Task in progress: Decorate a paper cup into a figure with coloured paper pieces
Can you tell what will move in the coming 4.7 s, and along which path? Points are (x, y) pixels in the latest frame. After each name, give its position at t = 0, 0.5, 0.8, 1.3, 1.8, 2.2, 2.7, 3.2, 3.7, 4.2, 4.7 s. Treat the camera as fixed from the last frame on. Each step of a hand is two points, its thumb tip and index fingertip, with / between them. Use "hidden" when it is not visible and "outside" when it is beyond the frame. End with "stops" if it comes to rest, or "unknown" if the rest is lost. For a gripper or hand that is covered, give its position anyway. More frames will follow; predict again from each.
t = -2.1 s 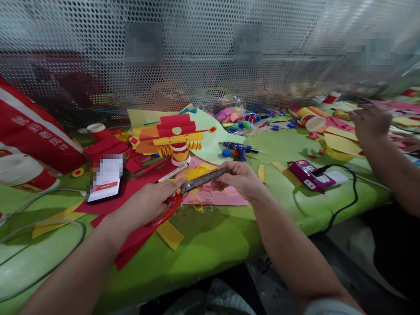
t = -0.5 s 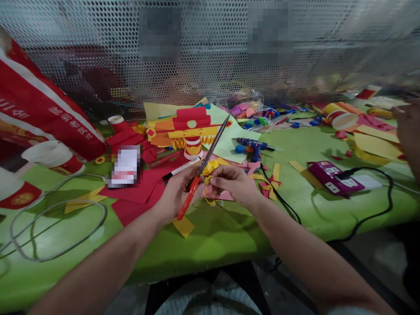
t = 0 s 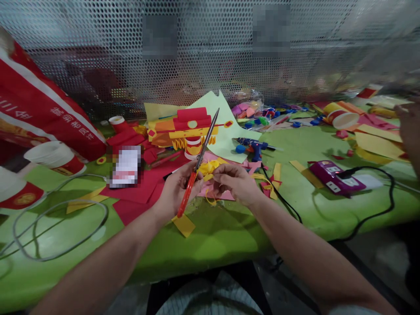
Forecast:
scissors with red and yellow handles: (196, 170) (197, 170) (189, 172) (186, 173) (186, 172) (184, 172) (180, 171) (180, 170) (173, 169) stops
small yellow paper cutout: (209, 177) (209, 176) (222, 161) (227, 133) (221, 142) hidden hidden hidden (229, 142) hidden hidden
left hand: (209, 183)/(203, 164) (201, 175)/(203, 168) (183, 183)/(194, 167) (176, 183)/(187, 170) (178, 183)/(185, 172) (174, 184)/(182, 173) (174, 182)/(182, 173) (175, 180)/(180, 173) (166, 178)/(170, 172) stops
right hand: (211, 177)/(215, 178) (211, 176)/(214, 177) (229, 160)/(228, 162) (225, 133)/(229, 136) (218, 141)/(222, 141) (217, 143)/(219, 142) (217, 143)/(219, 143) (218, 142)/(220, 142) (229, 145)/(233, 145) (241, 190)/(240, 193) (252, 167)/(245, 169)

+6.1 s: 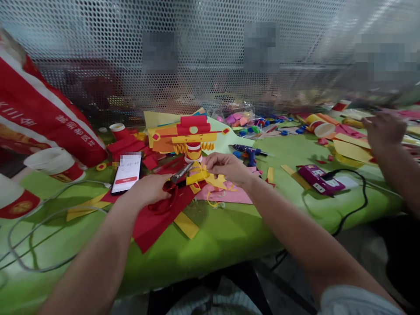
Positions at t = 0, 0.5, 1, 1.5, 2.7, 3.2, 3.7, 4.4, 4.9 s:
small yellow paper cutout: (203, 165) (190, 178) (195, 168) (193, 177) hidden hidden hidden hidden (211, 150)
left hand: (168, 194)/(173, 180) (193, 176)/(188, 183) (186, 170)/(184, 173) (190, 170)/(191, 174) (208, 164)/(211, 160) (216, 161)/(214, 164) (212, 163)/(210, 150) (164, 195)/(164, 182) (171, 185)/(172, 168)
right hand: (207, 173)/(209, 171) (192, 183)/(191, 186) (202, 172)/(200, 172) (197, 175)/(195, 177) (220, 147)/(224, 147) (215, 148)/(218, 148) (216, 149)/(218, 148) (217, 148)/(222, 149) (220, 144)/(222, 147)

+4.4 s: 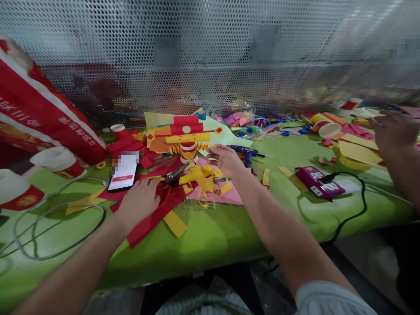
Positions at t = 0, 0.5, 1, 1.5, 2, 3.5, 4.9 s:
scissors with red and yellow handles: (167, 179) (166, 174) (184, 169) (185, 170) (184, 170) (167, 170) (170, 171)
yellow paper scrap with cut-out holes: (209, 179) (209, 179) hidden hidden hidden hidden (233, 186)
small yellow paper cutout: hidden (200, 151) (202, 153) (199, 159) (199, 160) hidden hidden
left hand: (156, 194)/(158, 181) (161, 184)/(164, 168) (179, 181)/(180, 159) (177, 185)/(178, 159) (178, 184)/(181, 158) (160, 179)/(165, 165) (161, 181)/(169, 163)
right hand: (208, 149)/(213, 150) (208, 145)/(211, 148) (205, 147)/(210, 149) (201, 152)/(206, 153) (199, 153)/(205, 156) (191, 170)/(195, 171) (224, 179)/(224, 177)

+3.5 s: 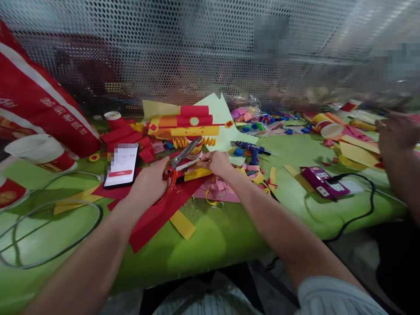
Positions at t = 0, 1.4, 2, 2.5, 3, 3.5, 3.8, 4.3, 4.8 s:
scissors with red and yellow handles: (173, 165) (175, 166) (177, 165) (179, 169) (182, 172) (185, 176) (176, 170) (166, 179) (166, 181)
yellow paper scrap with cut-out holes: hidden (244, 184) (243, 188) (243, 191) (234, 178) (225, 165) (247, 147) (237, 174) (246, 180)
left hand: (165, 175)/(169, 159) (165, 177)/(173, 158) (172, 177)/(178, 160) (181, 178)/(181, 163) unknown
right hand: (196, 166)/(200, 167) (231, 177)/(230, 174) (233, 181)/(228, 176) (232, 183)/(228, 183) (229, 170)/(229, 172) (224, 155)/(228, 157) (244, 144)/(248, 148) (236, 164)/(240, 170) (231, 159)/(228, 154)

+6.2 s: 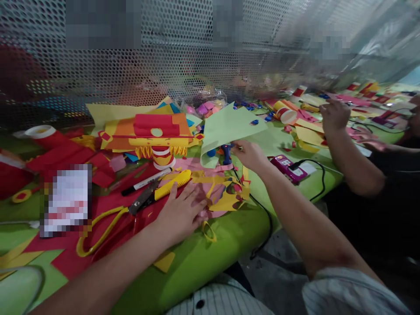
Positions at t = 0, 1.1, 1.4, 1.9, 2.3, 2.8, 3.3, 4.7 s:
black pen: hidden hidden hidden hidden (238, 144) (245, 150) (219, 196) (208, 175)
light green paper sheet: (230, 129) (211, 123) (186, 127) stops
left hand: (205, 216)/(209, 203) (205, 228)/(205, 208) (205, 228)/(205, 209) (205, 228)/(206, 210) (208, 224)/(204, 203) (197, 203)/(196, 190) (197, 203)/(195, 203) (211, 233)/(210, 213)
right hand: (233, 150)/(228, 147) (220, 128)/(206, 122) (228, 128)/(217, 126) (237, 148)/(237, 146) (237, 149)/(237, 145) (271, 154)/(269, 155) (235, 193)/(226, 188) (212, 184)/(208, 183)

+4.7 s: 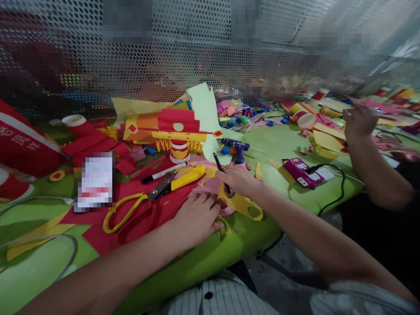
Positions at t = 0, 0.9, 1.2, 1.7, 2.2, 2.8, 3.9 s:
black pen: (221, 171) (241, 176) (227, 174) (239, 168) (235, 171) (231, 176) (227, 178)
left hand: (222, 225)/(222, 207) (220, 226)/(216, 202) stops
right hand: (225, 179)/(221, 179) (227, 179)/(217, 175) (221, 175)/(216, 178) (222, 169)/(225, 172) (213, 176)/(219, 175) (211, 183)/(216, 186) (207, 186)/(212, 186)

